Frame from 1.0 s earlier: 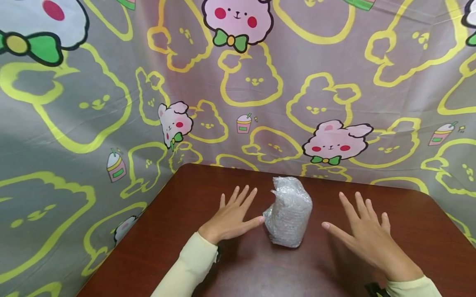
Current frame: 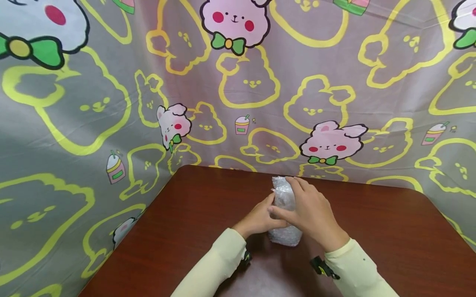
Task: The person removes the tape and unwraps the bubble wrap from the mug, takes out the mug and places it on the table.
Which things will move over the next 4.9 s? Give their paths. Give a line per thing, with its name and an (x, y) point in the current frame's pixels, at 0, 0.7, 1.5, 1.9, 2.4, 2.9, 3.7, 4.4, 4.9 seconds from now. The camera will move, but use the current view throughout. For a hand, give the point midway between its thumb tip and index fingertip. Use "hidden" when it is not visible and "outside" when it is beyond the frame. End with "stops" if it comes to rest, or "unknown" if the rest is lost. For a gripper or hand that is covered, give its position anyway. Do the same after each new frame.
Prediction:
clear bubble wrap sheet: (285, 206) (290, 214) (293, 213) (296, 214) (302, 216) (299, 215) (302, 217) (303, 208) (308, 205)
left hand: (285, 207) (296, 210) (297, 211) (302, 212) (307, 211) (304, 212) (309, 213) (303, 213) (301, 213)
right hand: (278, 194) (288, 197) (298, 198) (299, 198) (305, 201) (301, 199) (300, 200) (312, 183) (345, 177)

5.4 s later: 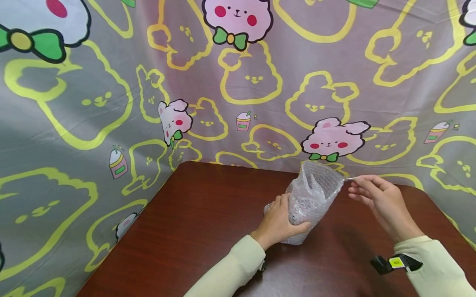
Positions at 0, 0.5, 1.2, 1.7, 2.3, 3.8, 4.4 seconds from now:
clear bubble wrap sheet: (309, 201) (305, 202) (308, 201) (315, 206) (314, 214) (309, 214) (309, 214)
left hand: (300, 210) (298, 209) (299, 211) (301, 212) (308, 218) unknown
right hand: (355, 181) (317, 211) (315, 209) (319, 217) (319, 240) (327, 230) (328, 228)

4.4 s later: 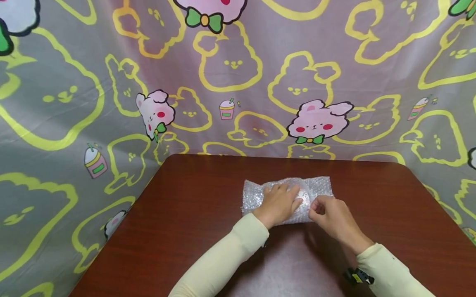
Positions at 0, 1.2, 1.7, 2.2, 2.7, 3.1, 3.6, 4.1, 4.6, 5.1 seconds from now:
clear bubble wrap sheet: (295, 200) (300, 210) (297, 216) (298, 215) (293, 214) (291, 213) (287, 212) (280, 211) (277, 208) (275, 208)
pink patterned mug: hidden (295, 201) (294, 199) (294, 196) (288, 191) (281, 189) (275, 189) (259, 186) (250, 185) (245, 185)
left hand: (300, 195) (294, 203) (294, 200) (291, 197) (284, 191) (279, 187) (273, 185) (254, 179) (237, 178) (235, 184)
right hand: (313, 213) (318, 250) (314, 247) (294, 238) (294, 228) (297, 226) (297, 229) (298, 228) (302, 221) (304, 218)

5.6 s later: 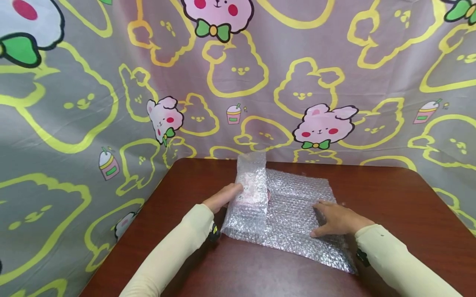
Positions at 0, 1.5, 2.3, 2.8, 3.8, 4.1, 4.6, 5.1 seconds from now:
clear bubble wrap sheet: (281, 210) (281, 206) (262, 205) (265, 208) (241, 208) stops
pink patterned mug: (251, 191) (241, 193) stops
left hand: (241, 189) (240, 185) (193, 189) (195, 192) unknown

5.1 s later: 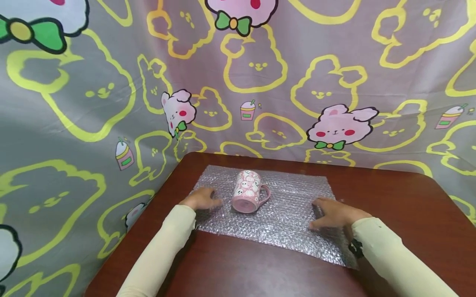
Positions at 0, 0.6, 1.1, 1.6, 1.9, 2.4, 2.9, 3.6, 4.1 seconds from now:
pink patterned mug: (247, 191) (246, 192) (246, 191) (246, 192) (247, 193) (249, 199) (247, 209) (241, 216) (241, 217)
left hand: (218, 195) (241, 177) (245, 183) (245, 183) (247, 184) (246, 187) (245, 203) (241, 213) (226, 204)
right hand: (310, 215) (272, 192) (264, 191) (263, 193) (263, 197) (264, 200) (261, 203) stops

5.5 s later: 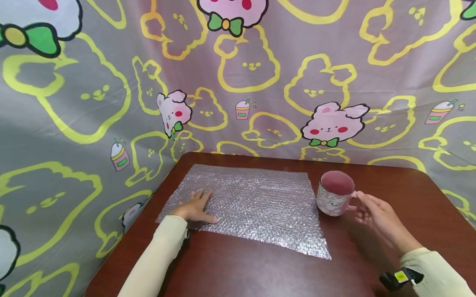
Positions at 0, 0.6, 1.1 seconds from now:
pink patterned mug: (335, 194) (350, 196) hidden
right hand: (354, 198) (373, 200) unknown

